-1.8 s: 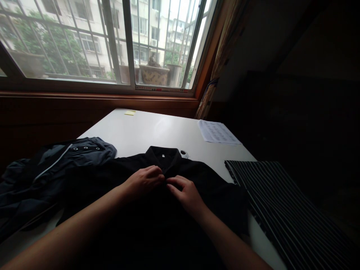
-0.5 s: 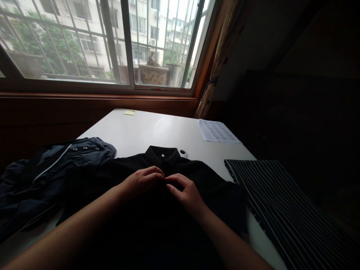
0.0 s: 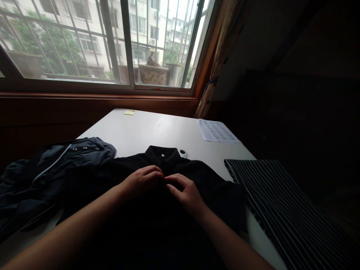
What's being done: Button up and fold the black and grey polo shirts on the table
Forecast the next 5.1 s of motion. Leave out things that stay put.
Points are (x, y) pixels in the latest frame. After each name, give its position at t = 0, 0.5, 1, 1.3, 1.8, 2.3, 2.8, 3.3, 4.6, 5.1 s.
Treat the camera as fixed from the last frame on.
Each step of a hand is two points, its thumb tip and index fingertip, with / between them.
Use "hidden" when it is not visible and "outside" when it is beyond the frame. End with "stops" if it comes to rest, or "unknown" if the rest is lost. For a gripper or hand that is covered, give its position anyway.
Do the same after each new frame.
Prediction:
left hand: (160, 180)/(164, 180) (159, 180)/(162, 180) (157, 179)/(162, 180) (158, 181)/(162, 181) (160, 180)/(162, 181) (160, 180)/(161, 182) (159, 180)/(163, 181) (159, 183)/(166, 181) (159, 177)/(162, 175) (160, 179)/(160, 173)
right hand: (168, 186)/(164, 181) (169, 185)/(164, 181) (169, 185)/(164, 182) (169, 186)/(164, 183) (170, 185)/(165, 179) (171, 185)/(163, 179) (170, 185)/(164, 179) (170, 184)/(166, 178) (165, 193)/(160, 189) (165, 195)/(159, 192)

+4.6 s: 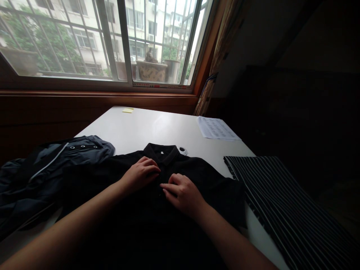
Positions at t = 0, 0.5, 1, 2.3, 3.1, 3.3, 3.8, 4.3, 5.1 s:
right hand: (165, 190)/(159, 186) (164, 193)/(159, 189) (164, 188)/(160, 178) (167, 185)/(163, 182) (167, 188)/(161, 183) (167, 190)/(160, 183) (168, 189)/(161, 180) (168, 186)/(163, 175) (171, 182)/(167, 177)

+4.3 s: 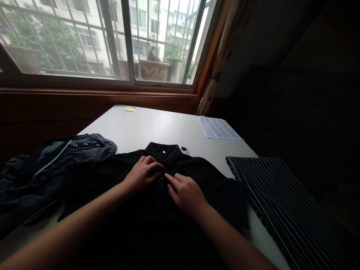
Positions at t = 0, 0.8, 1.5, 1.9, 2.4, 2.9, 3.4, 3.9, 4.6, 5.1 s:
left hand: (160, 174)/(164, 168) (162, 178)/(163, 178) (162, 180)/(161, 178) (162, 176)/(162, 176) (163, 180)/(163, 178) (161, 177)/(160, 180) (156, 170)/(160, 168) (157, 170)/(163, 165) (159, 178)/(170, 176) (160, 172)/(163, 162)
right hand: (170, 185)/(165, 174) (173, 181)/(168, 176) (173, 182)/(168, 176) (173, 182)/(168, 176) (173, 182)/(168, 176) (173, 182)/(168, 177) (173, 182)/(168, 177) (173, 182)/(168, 177) (178, 177)/(174, 175) (177, 175)/(174, 175)

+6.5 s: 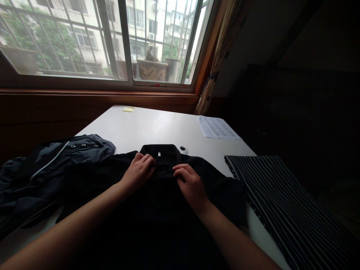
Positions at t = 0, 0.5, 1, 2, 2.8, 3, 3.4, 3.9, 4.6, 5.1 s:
left hand: (154, 168)/(155, 167) (154, 164)/(156, 162) (155, 165)/(160, 164) (154, 166)/(155, 163) (156, 166)/(160, 165) (156, 169)/(161, 167) (157, 170)/(159, 170) (154, 165)/(155, 166) (156, 171)/(162, 169) (151, 160)/(155, 159)
right hand: (180, 176)/(174, 178) (182, 174)/(176, 168) (182, 174)/(176, 171) (183, 173)/(180, 174) (181, 171)/(176, 171) stops

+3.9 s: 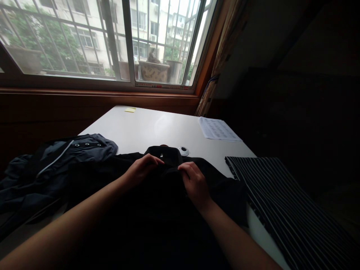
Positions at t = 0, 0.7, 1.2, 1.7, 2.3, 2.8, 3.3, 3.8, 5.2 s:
left hand: (156, 165)/(157, 166) (158, 171)/(164, 169) (153, 160)/(157, 159) (155, 165)/(159, 161) (156, 168)/(160, 166) (158, 169)/(158, 165) (159, 170)/(159, 169) (159, 172)/(164, 170) (165, 175)/(167, 172)
right hand: (184, 170)/(178, 170) (184, 171)/(178, 170) (184, 171)/(178, 170) (184, 171)/(178, 171) (184, 171)/(179, 171) (183, 171)/(178, 171) (183, 171)/(177, 171) (179, 173)/(172, 172) (177, 175)/(169, 175)

